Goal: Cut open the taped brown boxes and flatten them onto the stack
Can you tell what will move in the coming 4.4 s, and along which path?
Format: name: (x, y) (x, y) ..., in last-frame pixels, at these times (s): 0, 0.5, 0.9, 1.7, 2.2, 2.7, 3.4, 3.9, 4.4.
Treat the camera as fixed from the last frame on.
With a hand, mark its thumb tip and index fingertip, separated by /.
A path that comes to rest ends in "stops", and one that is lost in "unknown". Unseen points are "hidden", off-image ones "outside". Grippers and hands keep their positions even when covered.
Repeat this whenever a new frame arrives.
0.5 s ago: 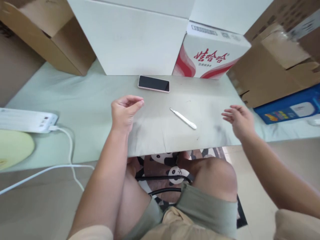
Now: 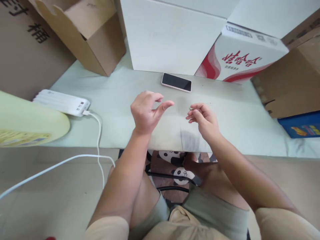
taped brown box with notched flaps: (93, 37) (93, 37) (81, 27) (158, 97) (172, 98) (178, 108) (164, 102) (184, 86) (185, 85)
left hand: (177, 106)/(162, 104) (126, 88)/(135, 92) (121, 99)/(117, 105) (83, 73)/(92, 74) (142, 77)/(146, 85) (162, 88)/(148, 73) (139, 85)/(144, 78) (157, 88)/(161, 99) (156, 91)/(161, 93)
right hand: (191, 110)/(192, 109) (151, 97)/(152, 95) (93, 59)/(82, 53) (198, 119)/(192, 121) (203, 127)/(200, 115) (205, 134)/(212, 122) (205, 119)/(202, 109) (204, 130)/(202, 107) (210, 122)/(208, 105)

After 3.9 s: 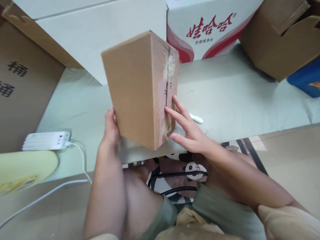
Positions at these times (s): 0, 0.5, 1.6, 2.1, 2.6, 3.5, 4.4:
taped brown box with notched flaps: (142, 90) (142, 88) (131, 85) (131, 90) (123, 88) hidden (123, 84)
white utility knife: (194, 117) hidden (175, 114) (172, 118) (173, 120) (187, 100) (225, 91)
left hand: (111, 104)/(127, 110) (109, 108)/(122, 105) (107, 107)/(116, 101) (107, 109)/(114, 102) (100, 109)/(108, 101) unknown
right hand: (168, 137)/(161, 109) (175, 124)/(168, 104) (181, 120)/(170, 111) (179, 124)/(166, 117) (180, 125)/(167, 118) (191, 112)/(183, 99) (207, 96)/(216, 102)

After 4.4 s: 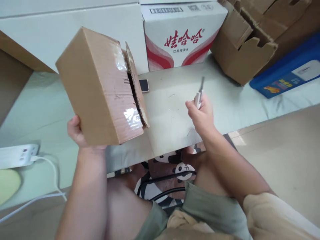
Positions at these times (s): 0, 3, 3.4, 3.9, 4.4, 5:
taped brown box with notched flaps: (102, 90) (105, 92) (120, 96) (126, 96) (134, 104) (133, 105)
white utility knife: (199, 95) (284, 34) (172, 106) (182, 108) stops
left hand: (73, 113)/(84, 103) (73, 114)/(83, 108) (88, 113)/(99, 110) (97, 111)/(112, 108) (86, 130)/(110, 115) (117, 126)/(110, 114)
right hand: (185, 100)/(193, 105) (253, 45)/(249, 42) (174, 113)/(172, 106) (161, 130)/(154, 114) (167, 123)/(170, 101) (161, 126)/(174, 117)

